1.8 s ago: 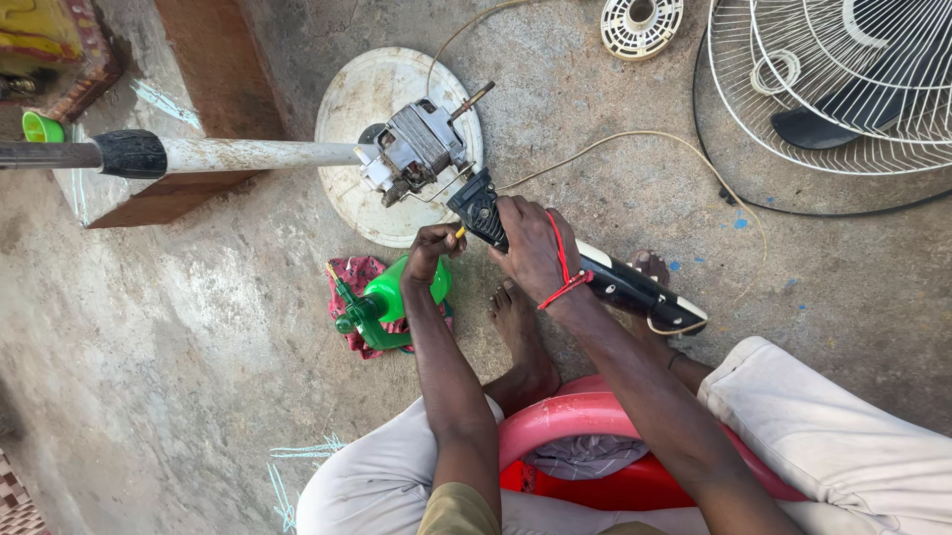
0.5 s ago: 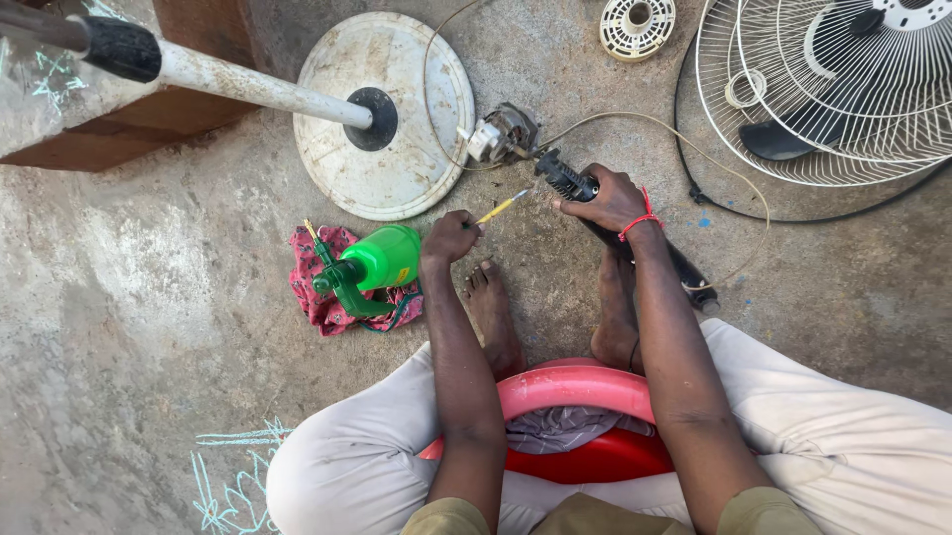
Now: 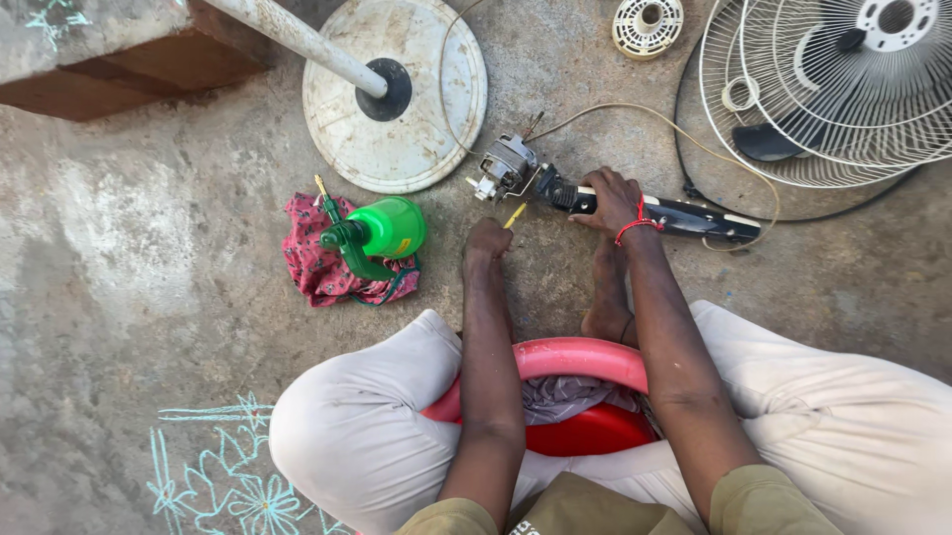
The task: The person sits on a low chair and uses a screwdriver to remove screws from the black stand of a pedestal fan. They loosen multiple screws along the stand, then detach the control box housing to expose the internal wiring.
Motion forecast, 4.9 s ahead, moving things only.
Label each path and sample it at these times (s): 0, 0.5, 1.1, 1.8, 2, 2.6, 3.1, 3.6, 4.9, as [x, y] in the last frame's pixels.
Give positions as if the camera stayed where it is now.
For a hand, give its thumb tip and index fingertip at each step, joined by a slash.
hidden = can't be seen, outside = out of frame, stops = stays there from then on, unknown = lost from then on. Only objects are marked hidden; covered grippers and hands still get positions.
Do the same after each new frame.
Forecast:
black and cream fan stand housing with motor: [625, 208] [615, 200] [603, 192] [608, 193] [611, 193] [618, 197] [623, 185] [633, 172] [658, 161]
yellow screwdriver with green handle: [512, 220] [522, 232] [558, 206] [553, 206] [551, 207] [539, 211] [518, 183] [563, 173] [561, 192]
left hand: [505, 236]/[506, 245] [512, 249]/[512, 243] [545, 229]/[548, 210] [582, 209]/[572, 210] [536, 228]/[539, 208] [530, 236]/[527, 210] [517, 210]/[505, 185] [561, 217]/[547, 190] [563, 215]/[555, 215]
right hand: [572, 224]/[583, 186] [600, 223]/[630, 192] [580, 212]/[609, 188] [588, 215]/[616, 187] [590, 215]/[618, 188] [595, 223]/[607, 181] [599, 212]/[607, 164] [624, 174]/[621, 148] [700, 204]/[777, 169]

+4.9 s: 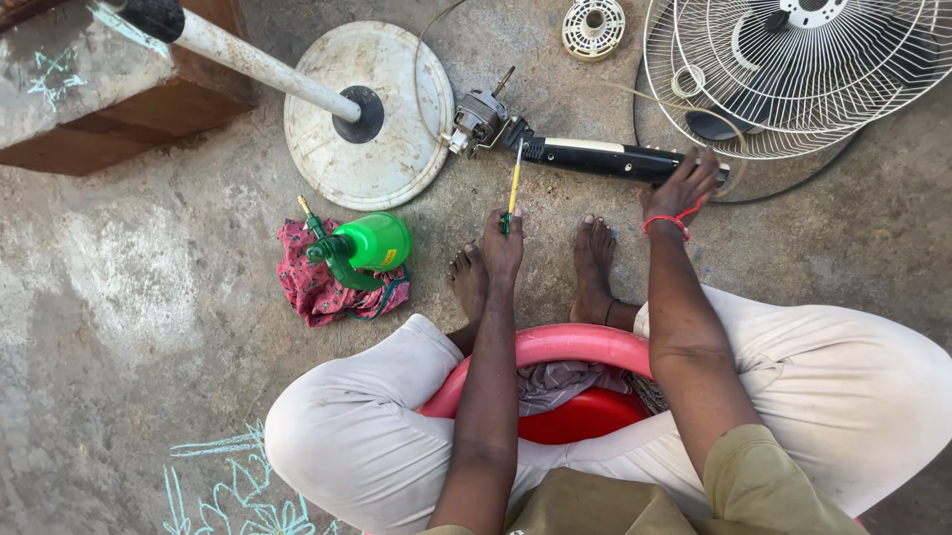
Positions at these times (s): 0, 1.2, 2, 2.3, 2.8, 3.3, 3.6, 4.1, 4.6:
black and cream fan stand housing with motor: [598, 158] [559, 165] [568, 169] [567, 165] [562, 175] [570, 159] [574, 156] [569, 158] [551, 154]
yellow screwdriver with green handle: [513, 193] [556, 202] [587, 199] [568, 213] [555, 200] [541, 173] [574, 190] [563, 179] [507, 192]
left hand: [518, 213]/[512, 215] [541, 224]/[545, 203] [588, 219]/[580, 215] [562, 244]/[559, 223] [548, 227]/[543, 204] [556, 211]/[538, 191] [574, 222]/[563, 198] [562, 215]/[551, 196] [534, 205]/[523, 205]
right hand: [642, 190]/[700, 148] [603, 206]/[636, 175] [600, 208]/[620, 168] [598, 204]/[620, 167] [601, 219]/[621, 180] [634, 182]/[634, 152] [634, 185]/[637, 156] [607, 207]/[626, 169] [595, 199]/[611, 198]

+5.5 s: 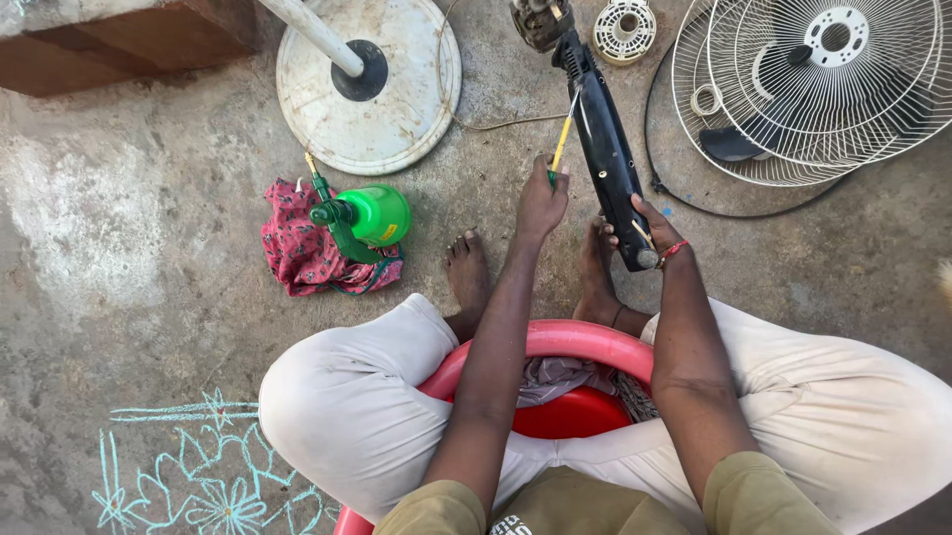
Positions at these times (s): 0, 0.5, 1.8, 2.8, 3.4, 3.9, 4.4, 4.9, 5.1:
black and cream fan stand housing with motor: [601, 138] [590, 145] [570, 150] [566, 152] [562, 154] [564, 153] stops
yellow screwdriver with green handle: [559, 150] [541, 132] [538, 114] [534, 166] [512, 134] [539, 213] [549, 211] stops
left hand: [565, 177]/[549, 160] [525, 154]/[529, 140] [514, 124]/[509, 122] [528, 179]/[532, 162] [495, 181]/[499, 151] [536, 225]/[531, 216] [541, 221]/[538, 216] [535, 217]/[535, 216] [533, 214]/[534, 210]
right hand: [637, 195]/[609, 209] [625, 200]/[598, 218] [602, 210]/[586, 226] [601, 212]/[583, 225] [596, 214]/[582, 230] [600, 210]/[583, 225] stops

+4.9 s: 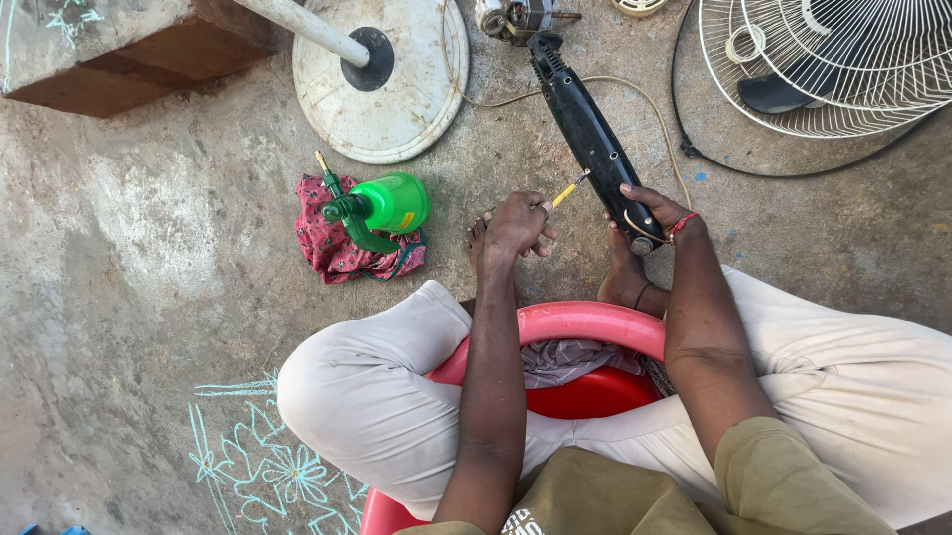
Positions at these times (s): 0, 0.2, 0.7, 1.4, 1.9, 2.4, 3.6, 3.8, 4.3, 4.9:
black and cream fan stand housing with motor: [583, 126] [583, 123] [582, 126] [582, 126] [582, 129] [579, 136] [576, 134] [575, 139] [589, 108] [581, 106]
yellow screwdriver with green handle: [561, 198] [562, 192] [556, 185] [562, 194] [577, 212] [621, 233] [616, 228] [539, 190] [510, 164] [529, 146]
left hand: [546, 205]/[548, 202] [544, 201]/[548, 195] [535, 212]/[550, 186] [559, 209]/[554, 197] [573, 226]/[572, 216] [609, 240]/[603, 236] [590, 231]/[589, 225] [523, 204]/[530, 183] [500, 196]/[501, 167] [530, 170]/[523, 149]
right hand: [625, 187]/[608, 202] [625, 187]/[608, 198] [623, 188]/[605, 201] [624, 189]/[606, 203] [626, 188]/[606, 204] [619, 191]/[605, 210] [618, 185]/[604, 207] [608, 191]/[607, 201] [632, 175]/[658, 121] [615, 176]/[631, 145]

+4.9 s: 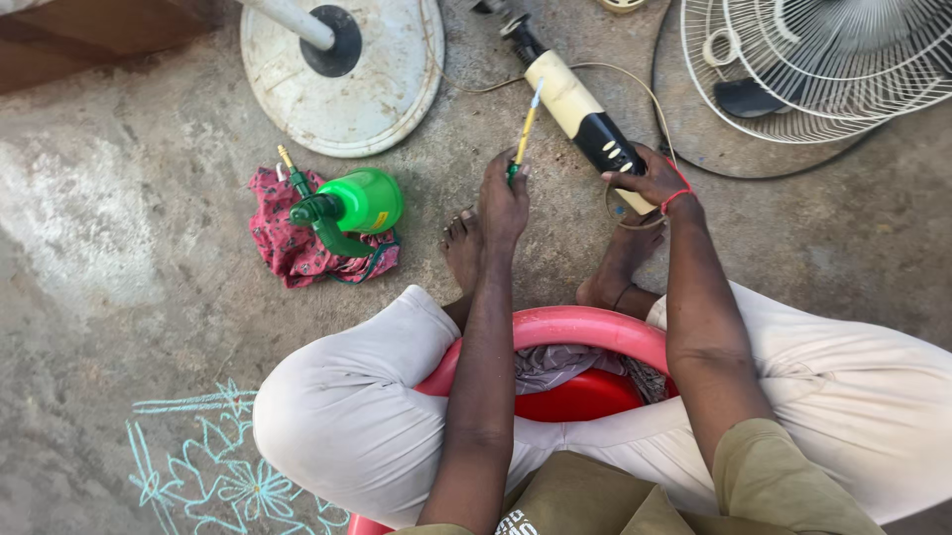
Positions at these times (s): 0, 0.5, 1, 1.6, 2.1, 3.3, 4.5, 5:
black and cream fan stand housing with motor: [573, 104] [595, 98] [599, 93] [599, 91] [600, 85] [599, 97] [634, 85] [632, 88]
yellow screwdriver with green handle: [522, 146] [558, 101] [566, 112] [555, 131] [518, 144] [547, 145] [577, 181] [572, 178]
left hand: [523, 171]/[515, 149] [558, 140]/[552, 112] [563, 141]/[555, 129] [560, 158]/[546, 152] [531, 159]/[529, 166] [551, 169]/[555, 170] [559, 197]/[560, 184] [556, 194]/[556, 180]
right hand: [605, 181]/[619, 148] [619, 178]/[647, 134] [623, 171]/[625, 157] [581, 188]/[624, 157] [586, 197]/[637, 164] [588, 172]/[588, 169] [661, 164]/[606, 162] [661, 162]/[608, 162]

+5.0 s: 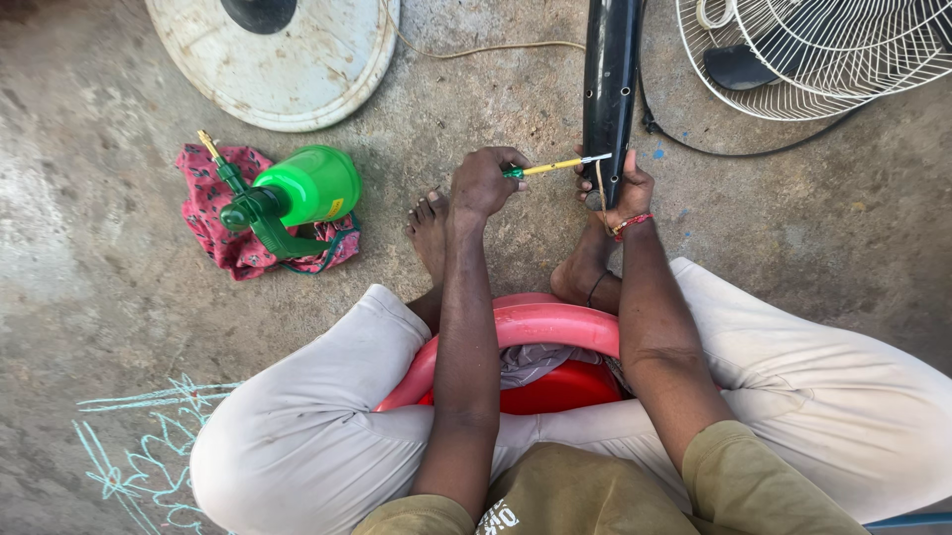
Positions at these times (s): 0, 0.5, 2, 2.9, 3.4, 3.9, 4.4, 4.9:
black and cream fan stand housing with motor: [610, 67] [615, 68] [610, 113] [610, 113] [610, 113] [588, 69] [583, 69] [603, 76]
yellow screwdriver with green handle: [544, 168] [536, 154] [516, 140] [506, 185] [511, 202] [498, 195] [504, 187] [485, 143]
left hand: [527, 186]/[527, 170] [521, 173]/[510, 160] [465, 159]/[467, 158] [472, 198]/[474, 179] [488, 203]/[482, 202] [498, 209]/[480, 205] [499, 198]/[480, 201] [474, 168]/[467, 161]
right hand: [638, 150]/[582, 146] [648, 146]/[587, 148] [571, 153]/[559, 134] [548, 192]/[536, 179] [525, 205]/[533, 194] [570, 166]/[642, 122] [582, 142]/[576, 137] [614, 133]/[581, 128]

